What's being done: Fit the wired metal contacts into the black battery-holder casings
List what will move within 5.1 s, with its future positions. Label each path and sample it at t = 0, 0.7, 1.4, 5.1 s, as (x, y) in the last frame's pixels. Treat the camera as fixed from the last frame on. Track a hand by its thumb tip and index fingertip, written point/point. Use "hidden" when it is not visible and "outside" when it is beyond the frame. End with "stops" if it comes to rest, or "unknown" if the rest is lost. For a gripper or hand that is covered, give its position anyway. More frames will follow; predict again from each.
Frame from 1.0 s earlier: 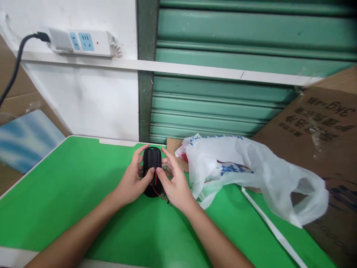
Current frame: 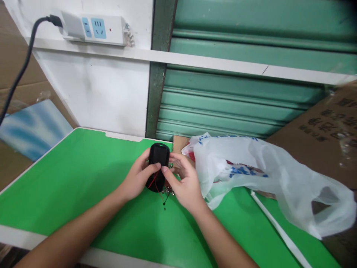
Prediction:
left hand: (163, 164)/(164, 152) (161, 159)/(167, 156) (167, 165)/(165, 154) (164, 188)/(167, 168)

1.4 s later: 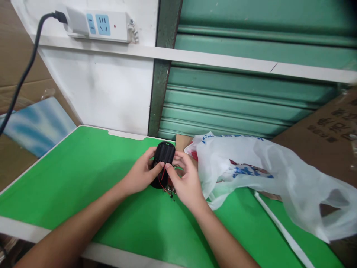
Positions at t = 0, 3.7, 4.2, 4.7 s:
left hand: (170, 163)/(167, 152) (166, 186)/(169, 167) (169, 189)/(169, 166) (141, 141)/(152, 141)

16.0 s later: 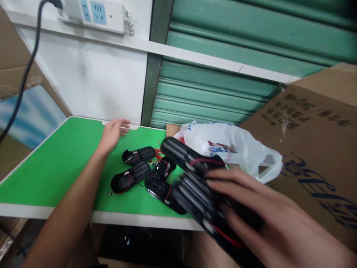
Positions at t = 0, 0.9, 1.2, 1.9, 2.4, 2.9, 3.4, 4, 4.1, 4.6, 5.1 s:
black battery-holder casing with red wire: (165, 194) (165, 194) (165, 194) (167, 196) (166, 196) (168, 196) (171, 198) (173, 202) (174, 203) (178, 208) (155, 168)
black battery-holder casing with red wire: (138, 155) (138, 155) (138, 155) (138, 155) (139, 154) (135, 153) (129, 151) (127, 150) (127, 150) hidden hidden
left hand: (122, 119)/(128, 124) (96, 114)/(103, 113) (106, 115)/(113, 116) (141, 136)/(145, 135) (148, 159)/(152, 150) (142, 150)/(145, 141) (134, 145)/(138, 138) (136, 139)/(137, 135) (138, 138)/(140, 134) (146, 143)/(149, 142) (152, 135)/(160, 144)

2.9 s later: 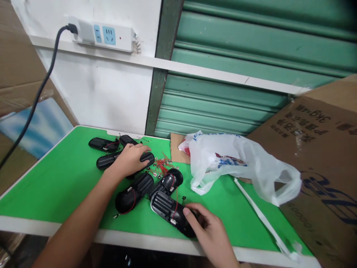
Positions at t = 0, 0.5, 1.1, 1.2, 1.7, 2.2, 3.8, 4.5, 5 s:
black battery-holder casing with red wire: (175, 214) (179, 217) (181, 222) (182, 223) (186, 230) (162, 184) hidden (158, 149) (154, 164)
black battery-holder casing with red wire: (139, 163) (134, 161) (132, 161) (132, 160) hidden hidden hidden hidden hidden
left hand: (147, 161)/(150, 152) (139, 155)/(143, 149) (141, 150)/(142, 145) (143, 149)/(145, 145) (151, 154)/(154, 153) (158, 147)/(166, 157) unknown
right hand: (184, 209)/(182, 212) (188, 212)/(185, 216) (190, 214)/(185, 216) (190, 214)/(186, 216) (196, 218)/(190, 216) (172, 168)/(167, 166) (166, 169)/(163, 169) (155, 162)/(164, 146) (159, 173)/(160, 143)

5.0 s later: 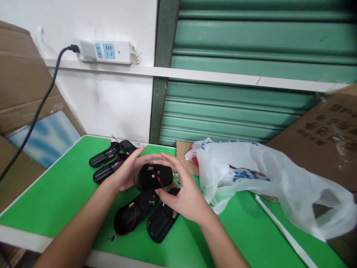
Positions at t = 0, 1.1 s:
black battery-holder casing with red wire: (155, 177) (149, 155)
left hand: (147, 146)/(165, 157) (143, 148)/(159, 149)
right hand: (160, 188)/(160, 154) (161, 169)/(162, 167)

